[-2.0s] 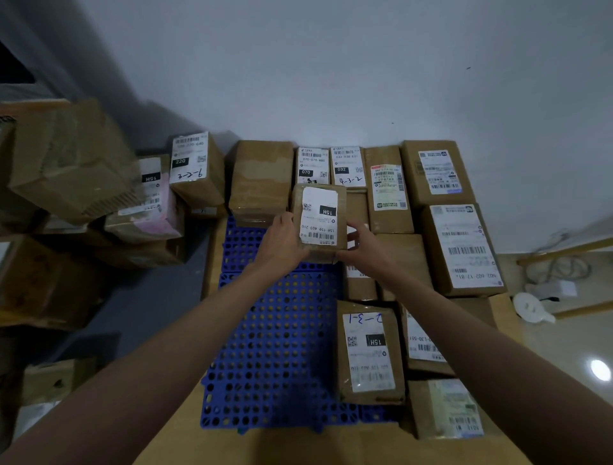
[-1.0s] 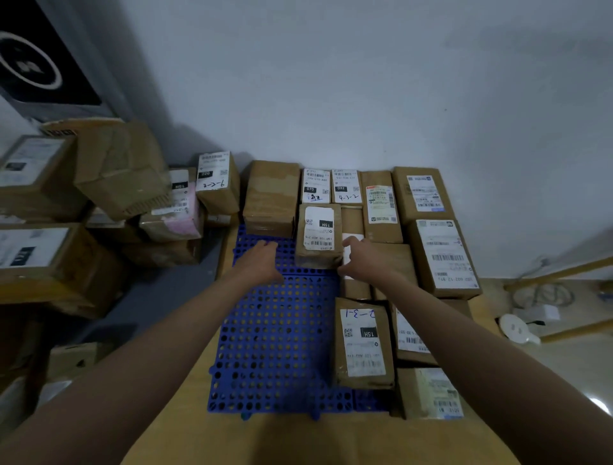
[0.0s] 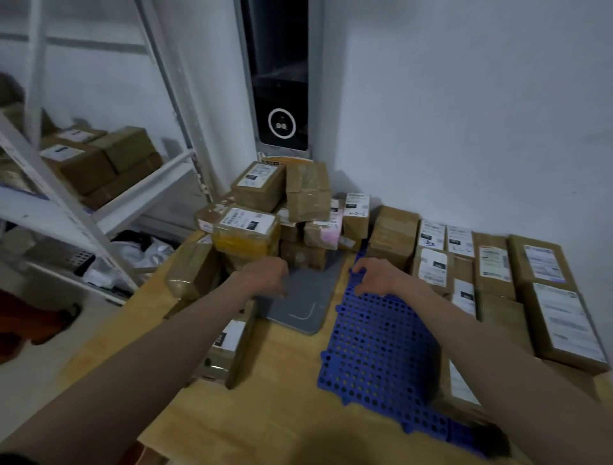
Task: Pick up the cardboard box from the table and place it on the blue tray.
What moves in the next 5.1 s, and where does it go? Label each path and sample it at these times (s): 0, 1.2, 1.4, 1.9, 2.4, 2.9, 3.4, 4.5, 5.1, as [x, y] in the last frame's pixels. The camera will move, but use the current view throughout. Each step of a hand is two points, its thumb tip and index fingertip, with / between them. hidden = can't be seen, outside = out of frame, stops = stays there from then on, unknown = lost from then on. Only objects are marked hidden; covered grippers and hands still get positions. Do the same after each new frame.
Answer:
yellow-taped cardboard box with 122 label: [247, 231] [257, 233] [261, 229] [326, 273] [380, 335] [393, 329] [418, 316] stops
left hand: [287, 294]/[284, 278] [230, 249]/[234, 218] [235, 244]/[238, 214] [297, 293]/[296, 267] [348, 352]/[345, 322] [375, 342]/[376, 305] [406, 334]/[397, 314] [400, 336]/[389, 310] [316, 344]/[308, 321]
right hand: [354, 292]/[354, 272] [241, 246]/[262, 236] [249, 244]/[266, 234] [324, 296]/[345, 285] [402, 362]/[414, 349] [408, 353]/[442, 333] [429, 346]/[437, 317] [437, 334]/[454, 312] [362, 339]/[362, 319]

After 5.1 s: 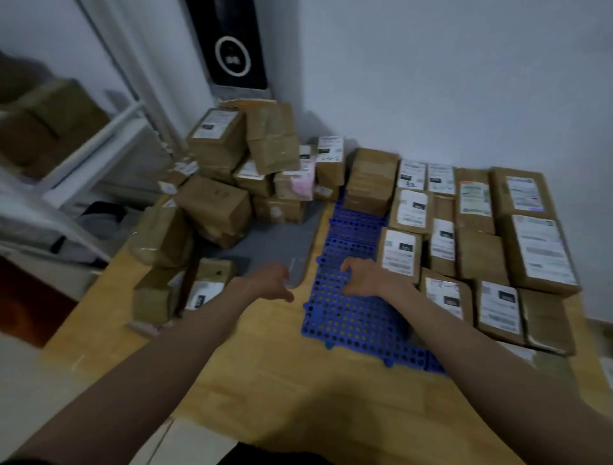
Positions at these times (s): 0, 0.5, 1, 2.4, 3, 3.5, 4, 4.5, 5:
narrow cardboard box with 220 label: [208, 289] [208, 289] [209, 296] [256, 303] [318, 299] [355, 247] [354, 236] stops
left hand: [294, 297]/[286, 276] [202, 310]/[196, 301] [193, 339]/[194, 313] [233, 347]/[247, 303] [301, 344]/[307, 290] [345, 284]/[342, 242] [346, 265]/[343, 232] [345, 265]/[342, 227] [333, 266]/[329, 230]
right hand: [340, 288]/[340, 269] [245, 307]/[251, 286] [205, 342]/[223, 319] [247, 344]/[270, 315] [320, 341]/[331, 318] [357, 280]/[366, 261] [362, 259]/[370, 247] [365, 256]/[370, 246] [363, 262]/[368, 243]

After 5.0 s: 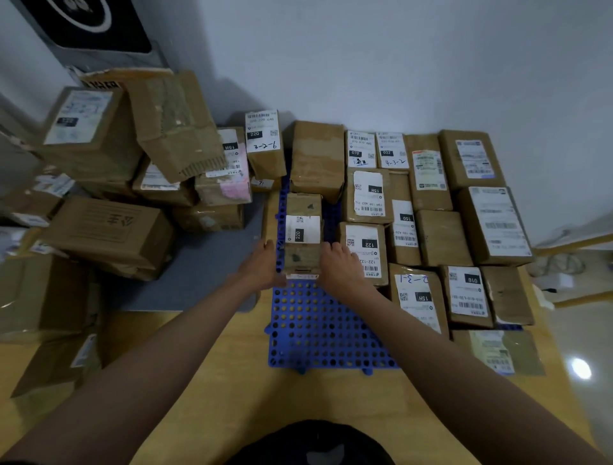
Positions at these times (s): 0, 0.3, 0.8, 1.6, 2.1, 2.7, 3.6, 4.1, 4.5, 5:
cardboard box with 032 label: [43, 297] [43, 297] [43, 297] [43, 297] [46, 292] [48, 300] [118, 338] [203, 367] [269, 346] [293, 309]
left hand: [290, 287]/[275, 240] [250, 323]/[241, 284] [145, 378]/[134, 337] [4, 391]/outside [3, 360]/outside [20, 372]/[11, 298] [80, 413]/[77, 334] [168, 434]/[171, 353] [246, 401]/[245, 331] [276, 354]/[275, 292]
right hand: [323, 275]/[324, 249] [290, 314]/[287, 281] [205, 365]/[199, 321] [57, 376]/[79, 335] [32, 345]/[57, 313] outside/[28, 320] [95, 381]/[123, 357] [189, 414]/[222, 394] [262, 392]/[279, 372] [296, 341]/[304, 327]

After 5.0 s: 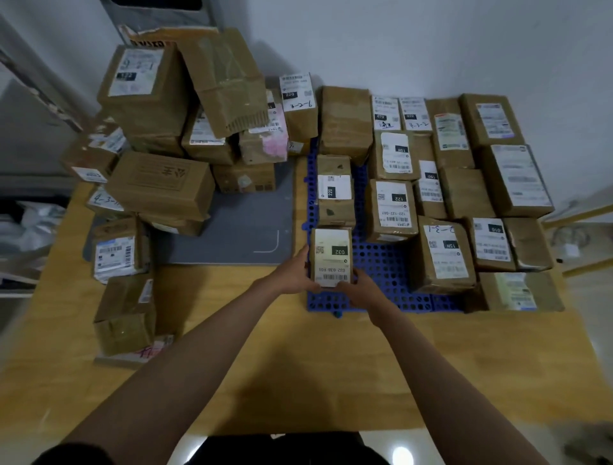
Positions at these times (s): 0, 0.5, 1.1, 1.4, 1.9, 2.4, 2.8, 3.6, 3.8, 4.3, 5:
taped cardboard box with yellowish label: [125, 314] [125, 314] [124, 317] [142, 319] [144, 297] [177, 294] [221, 285] [216, 297] [239, 295] [386, 282] [476, 257]
small cardboard box marked 2-5-3: [120, 249] [120, 249] [120, 249] [120, 249] [120, 249] [120, 249] [125, 247] [146, 274] [180, 262] [309, 255] [392, 256]
left hand: [323, 292]/[316, 240] [241, 285]/[239, 249] [103, 300]/[101, 314] [109, 301]/[123, 315] [130, 309]/[118, 297] [152, 307]/[147, 286] [143, 256]/[93, 244] [159, 294]/[115, 273] [192, 287]/[157, 256] [335, 286]/[285, 238] [425, 277]/[367, 236]
right hand: [337, 283]/[342, 273] [274, 262]/[286, 240] [114, 331]/[130, 310] [109, 308]/[157, 302] [150, 312]/[147, 297] [154, 296]/[200, 284] [202, 282]/[243, 274] [200, 307]/[239, 279] [223, 310]/[269, 279] [379, 293]/[417, 272] [473, 261]/[511, 243]

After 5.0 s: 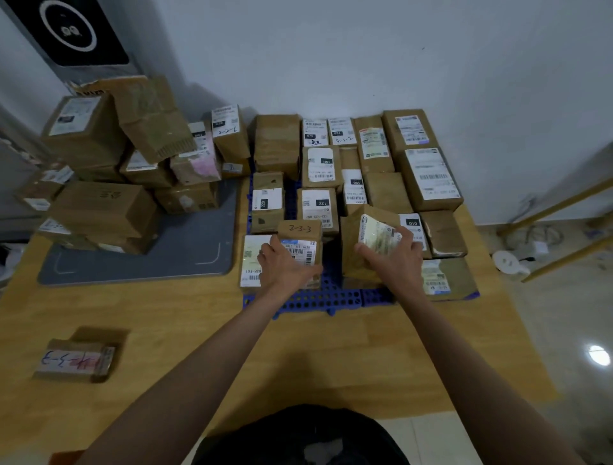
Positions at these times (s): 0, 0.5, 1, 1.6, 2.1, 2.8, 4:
taped cardboard box with yellowish label: [372, 244] [374, 243] [384, 246] [361, 265] [394, 260] [394, 252] [395, 232]
small cardboard box marked 2-5-3: [300, 251] [303, 258] [303, 262] stops
left hand: [324, 266]/[274, 235] [330, 272]/[282, 250] [322, 289]/[293, 246] [303, 287]/[288, 247] [346, 277]/[331, 248] [358, 260]/[344, 267] [349, 262]/[337, 251]
right hand: [357, 245]/[397, 228] [365, 243]/[399, 228] [373, 248]/[408, 233] [347, 274]/[382, 250] [384, 265]/[418, 250] [389, 253]/[419, 238] [411, 225]/[402, 228]

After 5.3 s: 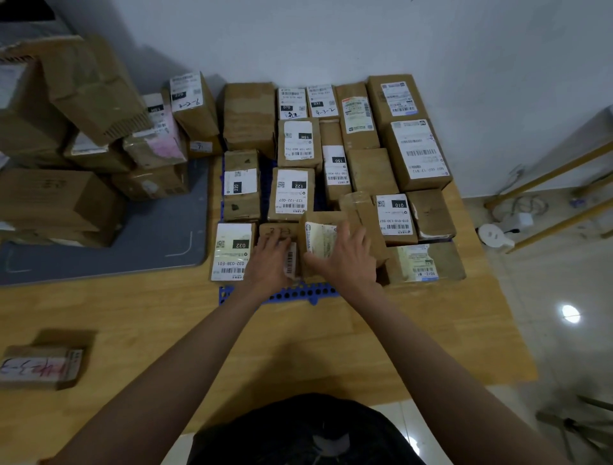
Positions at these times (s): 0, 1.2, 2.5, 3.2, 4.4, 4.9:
yellow-taped cardboard box with 122 label: [291, 194] [291, 194] [303, 188] [305, 186] [300, 193] [300, 193]
left hand: [296, 281]/[286, 234] [285, 277]/[263, 231] [308, 225]/[291, 200] [305, 210]/[293, 182] [65, 289]/[61, 270] [9, 334]/[10, 316]
right hand: [305, 254]/[339, 229] [341, 271]/[339, 242] [307, 223]/[314, 202] [310, 216]/[321, 198] [96, 273]/[104, 248] [49, 338]/[64, 312]

